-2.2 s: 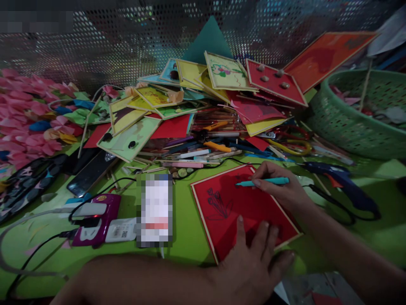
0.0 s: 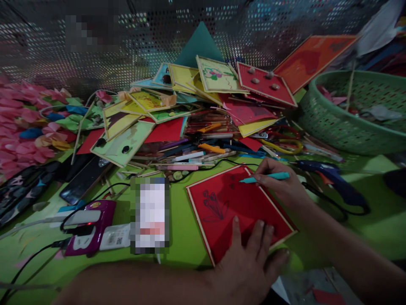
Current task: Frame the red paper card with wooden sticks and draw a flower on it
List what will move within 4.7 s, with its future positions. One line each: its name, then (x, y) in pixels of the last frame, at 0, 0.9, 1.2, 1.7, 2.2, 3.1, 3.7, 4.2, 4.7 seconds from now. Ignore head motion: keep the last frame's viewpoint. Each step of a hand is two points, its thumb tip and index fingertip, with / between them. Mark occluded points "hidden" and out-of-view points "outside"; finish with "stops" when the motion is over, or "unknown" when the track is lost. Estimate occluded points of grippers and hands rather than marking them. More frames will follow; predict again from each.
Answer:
teal marker pen: (265, 178) (264, 178) (263, 178) (264, 178) (264, 178) (260, 174) (257, 176) stops
right hand: (253, 175)/(259, 178) (253, 175)/(259, 178) (252, 175)/(257, 178) (254, 176)/(259, 178) (253, 175)/(258, 178) (250, 174)/(250, 171) (245, 174)/(253, 175) stops

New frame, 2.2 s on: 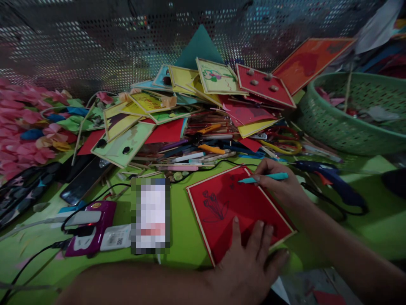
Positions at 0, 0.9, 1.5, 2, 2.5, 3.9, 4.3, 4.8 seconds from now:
teal marker pen: (263, 178) (259, 174) stops
right hand: (253, 176)/(258, 178) (249, 175)/(249, 171) (245, 175)/(253, 176) (244, 176)/(251, 177) (243, 175)/(250, 176) (246, 173)/(253, 175) stops

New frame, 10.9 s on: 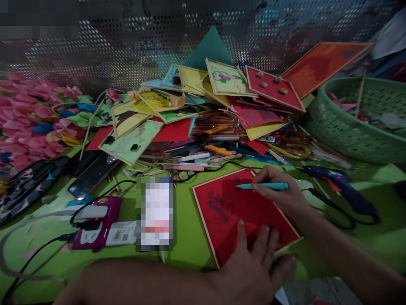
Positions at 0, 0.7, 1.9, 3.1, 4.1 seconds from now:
teal marker pen: (262, 186) (261, 187) (272, 182) stops
right hand: (251, 185)/(258, 186) (250, 186)/(256, 188) (260, 179)/(265, 182) stops

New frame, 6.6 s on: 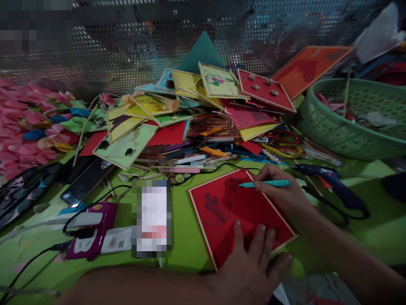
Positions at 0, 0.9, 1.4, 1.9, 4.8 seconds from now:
teal marker pen: (265, 184) (281, 175) (289, 173) (294, 173) hidden
left hand: (275, 272)/(288, 256) (273, 271)/(290, 255) (276, 284)/(297, 269) (275, 285)/(297, 274) (271, 280)/(298, 275)
right hand: (254, 181)/(260, 184) (269, 172)/(275, 171) (276, 170)/(280, 169) (287, 169)/(284, 168) unknown

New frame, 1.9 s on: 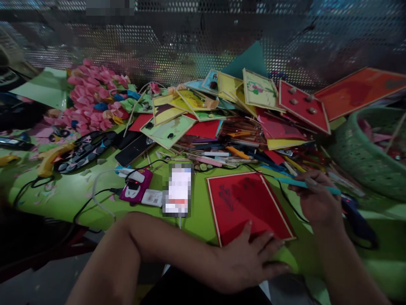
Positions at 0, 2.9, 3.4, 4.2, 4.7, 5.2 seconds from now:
teal marker pen: (309, 186) hidden hidden (301, 185) (286, 189) (285, 189)

